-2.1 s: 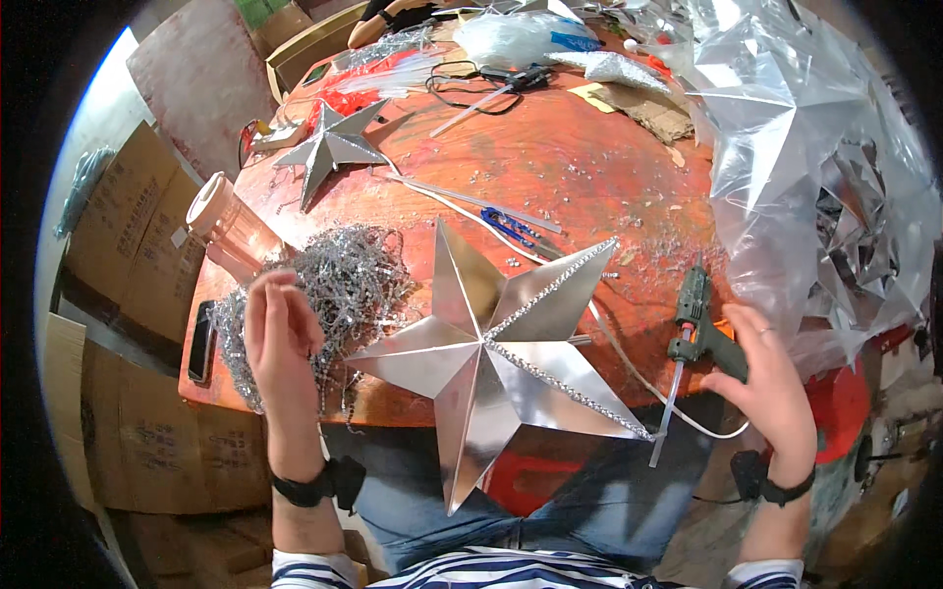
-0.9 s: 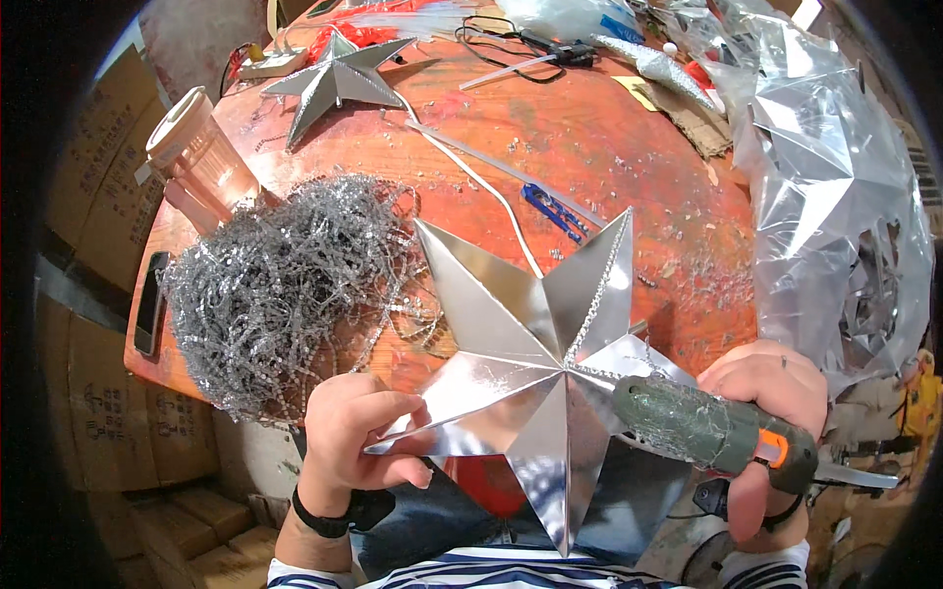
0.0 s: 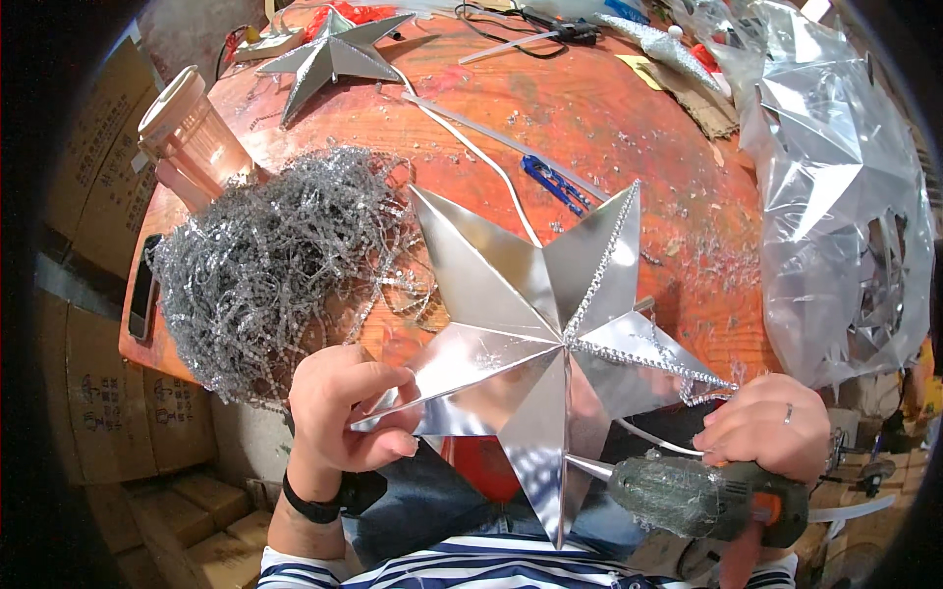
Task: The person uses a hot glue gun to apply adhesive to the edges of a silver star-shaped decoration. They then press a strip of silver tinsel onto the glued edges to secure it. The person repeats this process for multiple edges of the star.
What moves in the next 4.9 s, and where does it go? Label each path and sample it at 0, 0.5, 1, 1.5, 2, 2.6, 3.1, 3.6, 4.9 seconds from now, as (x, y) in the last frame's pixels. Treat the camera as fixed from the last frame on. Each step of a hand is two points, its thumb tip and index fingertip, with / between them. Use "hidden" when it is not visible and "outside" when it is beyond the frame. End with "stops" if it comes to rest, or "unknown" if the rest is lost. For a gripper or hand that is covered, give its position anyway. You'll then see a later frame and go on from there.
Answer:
dark green hot glue gun: (700, 498) (708, 532) (687, 557) (762, 526) (745, 336) (726, 339) stops
silver tinsel strip: hidden hidden hidden hidden hidden hidden hidden (593, 554) (676, 501)
left hand: (431, 447)/(397, 373) (428, 440)/(395, 368) (420, 435)/(384, 361) (427, 430)/(393, 374) (434, 517)/(421, 431) (331, 421)/(329, 404) (505, 552)/(505, 536) (532, 581)/(541, 561) (617, 527)/(616, 510)
right hand: (710, 484)/(710, 463) (711, 502)/(710, 487) (708, 523)/(705, 508) (723, 534)/(743, 479) (738, 370)/(756, 335) (768, 375)/(776, 348) (559, 578)/(555, 563) (623, 550)/(622, 540) (721, 494)/(724, 485)

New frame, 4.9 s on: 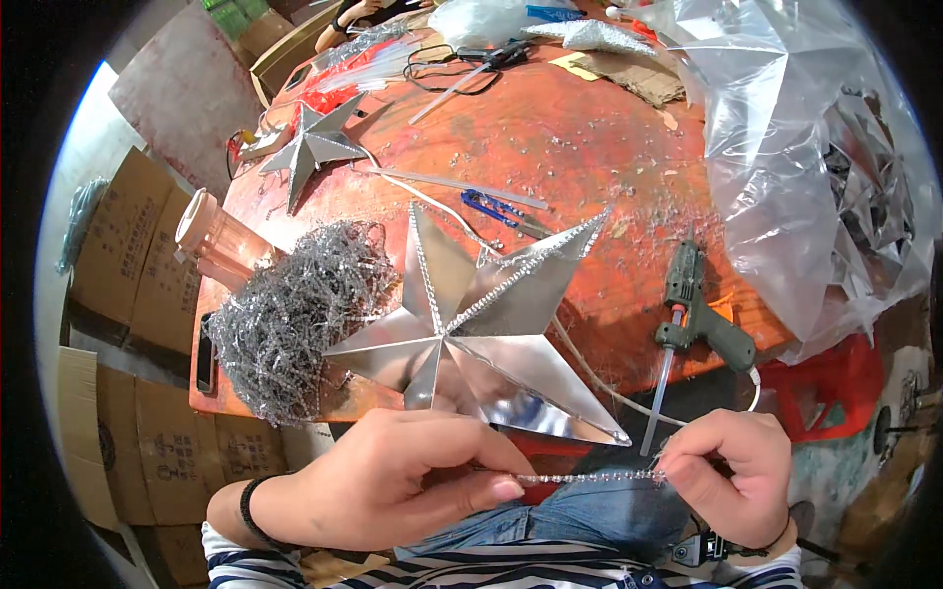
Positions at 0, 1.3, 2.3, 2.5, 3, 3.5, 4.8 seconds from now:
silver tinsel strip: (589, 477) (542, 388) (545, 390) (543, 392) (540, 401) (540, 400) (533, 389)
left hand: (513, 494)/(520, 481) (448, 351)/(413, 337) (451, 335)/(439, 318) (444, 337)/(434, 319) (446, 338)/(430, 318) (450, 339)/(428, 314) (320, 283)/(343, 278)
right hand: (659, 473)/(667, 463) (624, 445)/(627, 411) (654, 461)/(656, 403) (664, 462)/(662, 405) (649, 468)/(652, 426) (647, 461)/(651, 423) (712, 472)/(704, 411)

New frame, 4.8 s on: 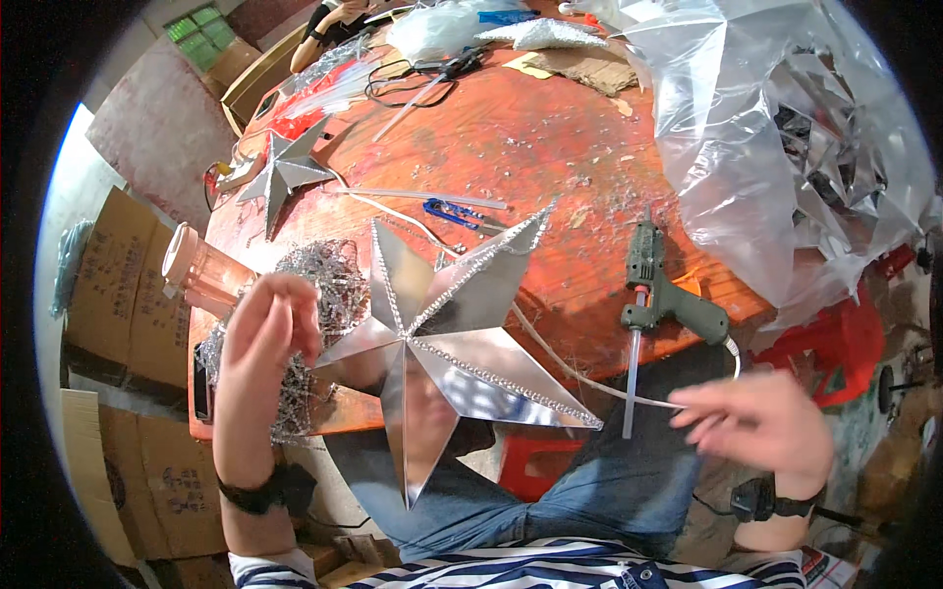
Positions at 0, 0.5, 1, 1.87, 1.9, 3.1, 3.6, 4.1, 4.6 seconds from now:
large silver star: (405, 339) (423, 335) (452, 343) (465, 347) (465, 347) (459, 337) (460, 333) (462, 336) (436, 349)
dark green hot glue gun: (650, 283) (663, 299) (528, 397) (540, 416) (546, 423) (559, 527) (578, 550) (693, 464) (643, 291)
silver tinsel strip: (504, 383) (522, 359) (529, 340) (541, 342) (542, 343) (541, 334) (544, 333) (545, 322) (474, 279)
left hand: (292, 300)/(313, 294) (356, 409)/(335, 373) (296, 450)/(350, 395) (296, 434)/(352, 420) (297, 433)/(352, 419) (309, 430)/(346, 414) (309, 430)/(346, 414) (374, 453)/(349, 414) (477, 554)/(455, 492)
right hand: (696, 448)/(680, 388) (696, 336)/(695, 286) (635, 569)/(616, 358) (618, 455)/(633, 375) (623, 463)/(633, 378) (620, 501)/(622, 468) (647, 519)/(635, 488) (696, 483)/(715, 417) (678, 326)/(679, 280)

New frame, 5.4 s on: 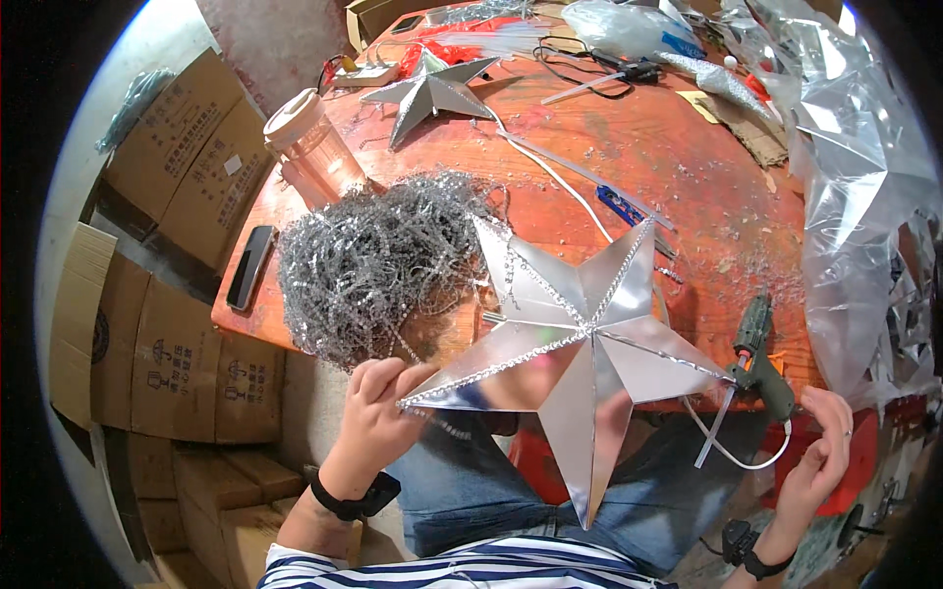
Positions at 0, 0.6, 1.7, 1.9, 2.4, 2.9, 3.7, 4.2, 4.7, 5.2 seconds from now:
silver tinsel strip: (442, 426) hidden (687, 487) (662, 473) (671, 451) (685, 443) (693, 368) (703, 373) (704, 384) (684, 366)
left hand: (433, 407)/(441, 388) (570, 558)/(570, 544) (566, 502)/(574, 474) (559, 476)/(579, 460) (579, 454)/(575, 437) (573, 469)/(580, 444) (581, 335)/(594, 297) (599, 368)/(627, 345) (600, 367)/(613, 358) (567, 339)/(577, 324)
right hand: (823, 440)/(811, 402) (626, 580)/(638, 539) (763, 486)/(766, 485) (730, 491)/(729, 476) (740, 474)/(745, 462) (757, 439)/(765, 443) (765, 403)/(773, 411) (764, 406)/(773, 411) (769, 407)/(778, 411) (763, 395)/(770, 402)

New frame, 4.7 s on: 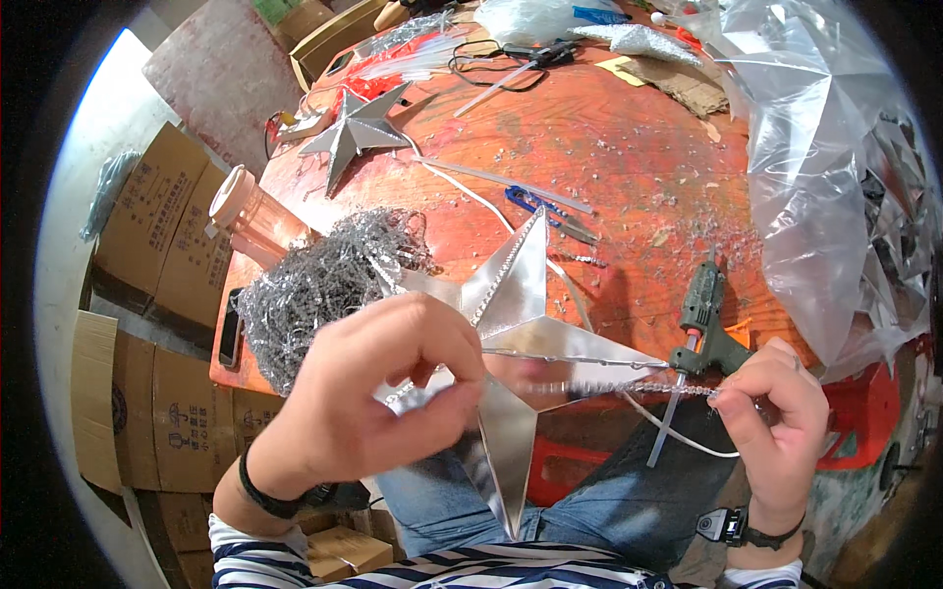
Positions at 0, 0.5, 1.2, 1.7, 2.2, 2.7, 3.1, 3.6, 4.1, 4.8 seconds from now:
silver tinsel strip: (604, 387) (584, 367) (588, 364) (587, 364) (579, 365) (582, 364) (580, 364) (575, 363) stops
left hand: (470, 384)/(471, 376) (448, 359)/(458, 342) (467, 351)/(474, 310) (470, 356)/(473, 316) (468, 351)/(471, 324) (468, 357)/(469, 323) (463, 355)/(465, 312) stops
right hand: (715, 397)/(730, 400) (707, 384)/(721, 389) (707, 379)/(721, 382) (702, 376)/(719, 380) (703, 375)/(716, 377) (703, 370)/(716, 375) (700, 371)/(710, 375) (689, 369)/(701, 371) (683, 370)/(697, 375) (673, 363)/(666, 318)

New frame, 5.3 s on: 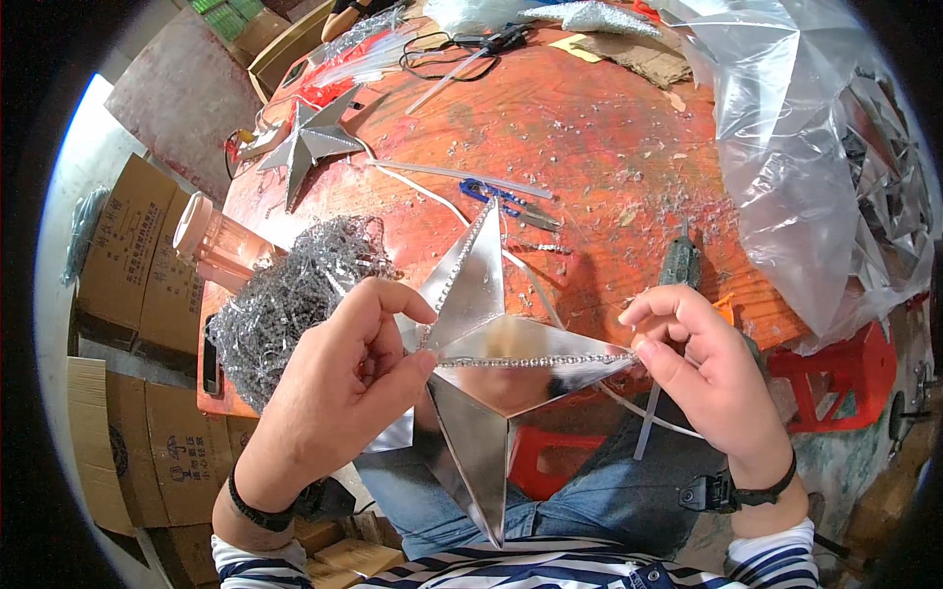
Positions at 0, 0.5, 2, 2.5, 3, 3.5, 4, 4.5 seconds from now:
dark green hot glue gun: (681, 284) (681, 284) (684, 300) (730, 341) (887, 354) (577, 410) (616, 419) (615, 469)
left hand: (424, 363)/(416, 323) (423, 361)/(415, 321) (233, 460)/(282, 398) (247, 429)/(248, 401) (263, 398)/(296, 367) (285, 390)/(326, 372) (296, 386)/(331, 372) (299, 383)/(330, 372)
right hand: (646, 345)/(634, 320) (646, 344)/(634, 327) (725, 335)/(731, 292) (752, 382)/(760, 333) (896, 396)/(851, 314) (597, 442)/(624, 374) (637, 426)/(646, 379) (644, 446)/(629, 418)

